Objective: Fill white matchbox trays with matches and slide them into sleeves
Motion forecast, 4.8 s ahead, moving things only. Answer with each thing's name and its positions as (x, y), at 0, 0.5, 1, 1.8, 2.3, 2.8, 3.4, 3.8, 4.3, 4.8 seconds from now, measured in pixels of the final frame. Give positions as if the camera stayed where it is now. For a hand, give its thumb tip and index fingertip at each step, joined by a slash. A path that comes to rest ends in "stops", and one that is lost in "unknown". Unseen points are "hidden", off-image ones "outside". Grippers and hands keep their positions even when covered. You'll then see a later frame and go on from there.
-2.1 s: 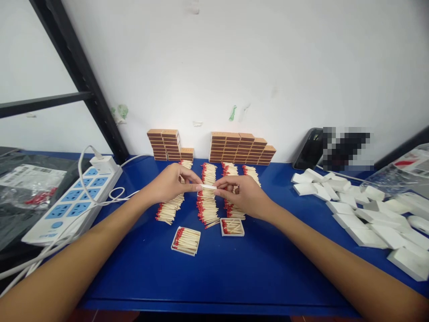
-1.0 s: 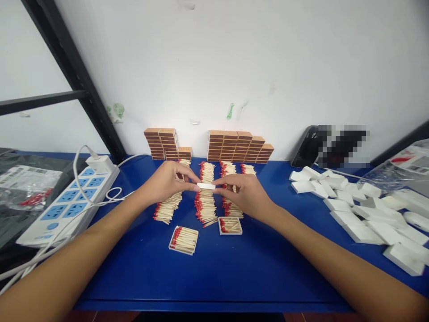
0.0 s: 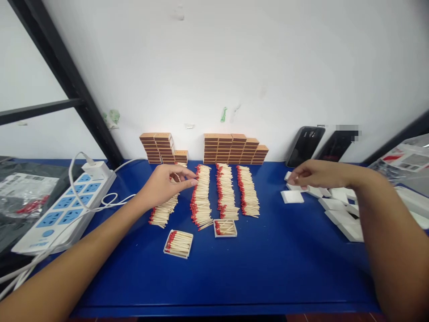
white matchbox tray: (225, 229) (225, 229) (225, 235) (225, 236) (225, 235) (219, 207) (212, 185) (225, 174) (229, 169) (226, 170)
left hand: (200, 183)/(197, 180) (201, 187)/(198, 184) (211, 231)/(218, 193) (203, 223)/(216, 195) (198, 222)/(213, 192) (209, 189)/(204, 197) (208, 182)/(206, 187) (223, 173)/(220, 173) (225, 169)/(224, 166) (225, 176)/(223, 173)
right hand: (289, 168)/(297, 175) (234, 235)/(236, 227) (232, 246)/(235, 232) (233, 250)/(235, 231) (233, 253)/(234, 233) (222, 217)/(222, 206) (213, 194)/(216, 183) (231, 171)/(228, 175) (230, 170)/(231, 169) (230, 174)/(230, 174)

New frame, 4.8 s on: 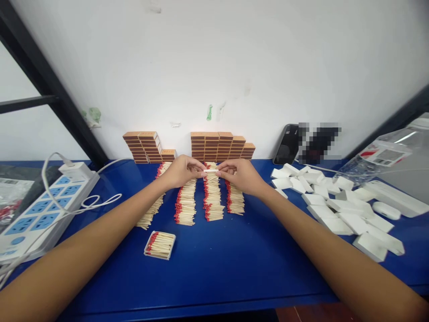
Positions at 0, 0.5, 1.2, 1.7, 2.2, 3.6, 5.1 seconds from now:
white matchbox tray: (211, 169) (212, 170) (219, 164) (277, 169) hidden (275, 177) (275, 177)
white matchbox tray: (160, 244) (160, 244) (160, 244) (160, 244) (160, 244) (161, 170) (160, 168)
left hand: (210, 175)/(208, 173) (210, 175)/(208, 170) (208, 164)/(207, 161) (187, 184)/(186, 180) (145, 257)/(157, 220) (158, 174)/(161, 165) (155, 168)/(157, 168)
right hand: (215, 173)/(216, 173) (217, 174)/(217, 172) (228, 164)/(226, 163) (283, 167)/(283, 171) (246, 165)/(247, 167) (169, 172)/(169, 177) (167, 169)/(166, 169)

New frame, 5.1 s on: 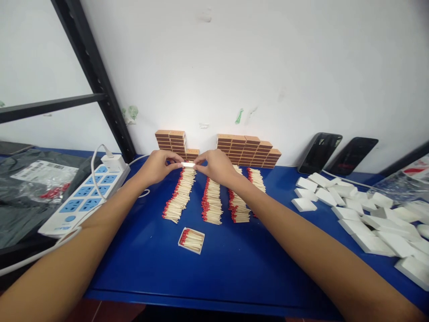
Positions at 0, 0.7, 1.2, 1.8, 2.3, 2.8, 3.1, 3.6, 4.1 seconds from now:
white matchbox tray: (188, 165) (217, 145) hidden hidden hidden hidden hidden hidden hidden
white matchbox tray: (192, 240) (192, 240) (192, 240) (187, 243) (183, 187) (181, 191) (180, 189) (180, 186) (180, 185)
left hand: (184, 164)/(185, 164) (181, 158)/(180, 156) (188, 160)/(187, 161) (187, 162)/(186, 164) (178, 183)/(175, 188) (173, 189)/(176, 188) (172, 190)/(175, 189) (172, 188)/(176, 185) (173, 188)/(176, 183)
right hand: (194, 166)/(192, 166) (227, 146)/(226, 148) (324, 181)/(320, 183) (191, 253)/(198, 239) (183, 194)/(190, 187) (187, 193)/(190, 194) (186, 196)/(188, 198) (187, 194)/(188, 192) (189, 192)/(188, 190)

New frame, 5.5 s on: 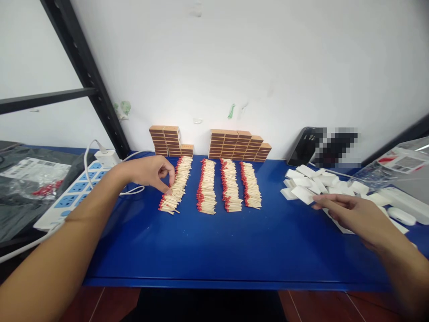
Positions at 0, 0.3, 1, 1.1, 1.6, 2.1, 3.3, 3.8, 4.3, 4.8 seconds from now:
left hand: (170, 193)/(168, 186) (172, 193)/(169, 187) (169, 193)/(167, 184) (169, 195)/(167, 186) (165, 191)/(167, 185) (170, 186)/(166, 183) (168, 191)/(159, 187) (169, 191)/(158, 188) stops

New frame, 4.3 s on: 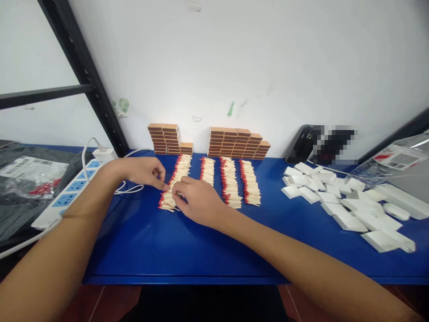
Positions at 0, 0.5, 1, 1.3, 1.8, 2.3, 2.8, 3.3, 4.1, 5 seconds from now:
red-tipped matchstick: hidden hidden hidden hidden hidden (165, 212) (164, 210) (165, 212) (171, 222) (171, 222)
left hand: (168, 193)/(157, 188) (168, 193)/(157, 188) (168, 193)/(157, 189) (164, 200)/(157, 192) (155, 206)/(158, 188) (155, 204)/(155, 185) (151, 208)/(157, 188) stops
right hand: (176, 195)/(175, 198) (173, 203)/(175, 203) (169, 201)/(173, 201) (178, 203)/(181, 201) (181, 204)/(183, 205) (172, 211)/(175, 210) (173, 206)/(176, 208) (170, 207)/(173, 199) (175, 202)/(174, 202) (175, 202)/(174, 202)

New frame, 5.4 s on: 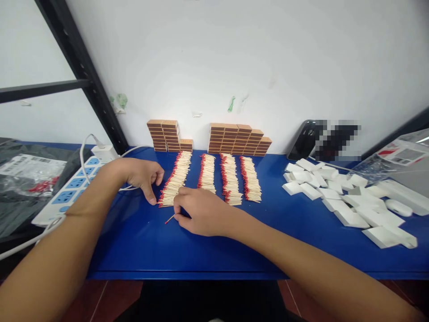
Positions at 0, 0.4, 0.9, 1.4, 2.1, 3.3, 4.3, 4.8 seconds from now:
red-tipped matchstick: (170, 218) (166, 213) (165, 208) (164, 207) (165, 203) (169, 201) (169, 207) (165, 206)
left hand: (152, 204)/(156, 185) (152, 205)/(156, 186) (152, 204)/(156, 185) (153, 205)/(156, 186) (154, 204)/(155, 183) (160, 208)/(156, 188) (154, 208)/(157, 185) (155, 207)/(157, 184)
right hand: (179, 215)/(179, 217) (170, 210)/(172, 206) (173, 203)/(173, 202) (174, 204)/(175, 205) (171, 201)/(172, 195) (169, 200)/(174, 195) (175, 205)/(179, 202) (170, 207)/(174, 205)

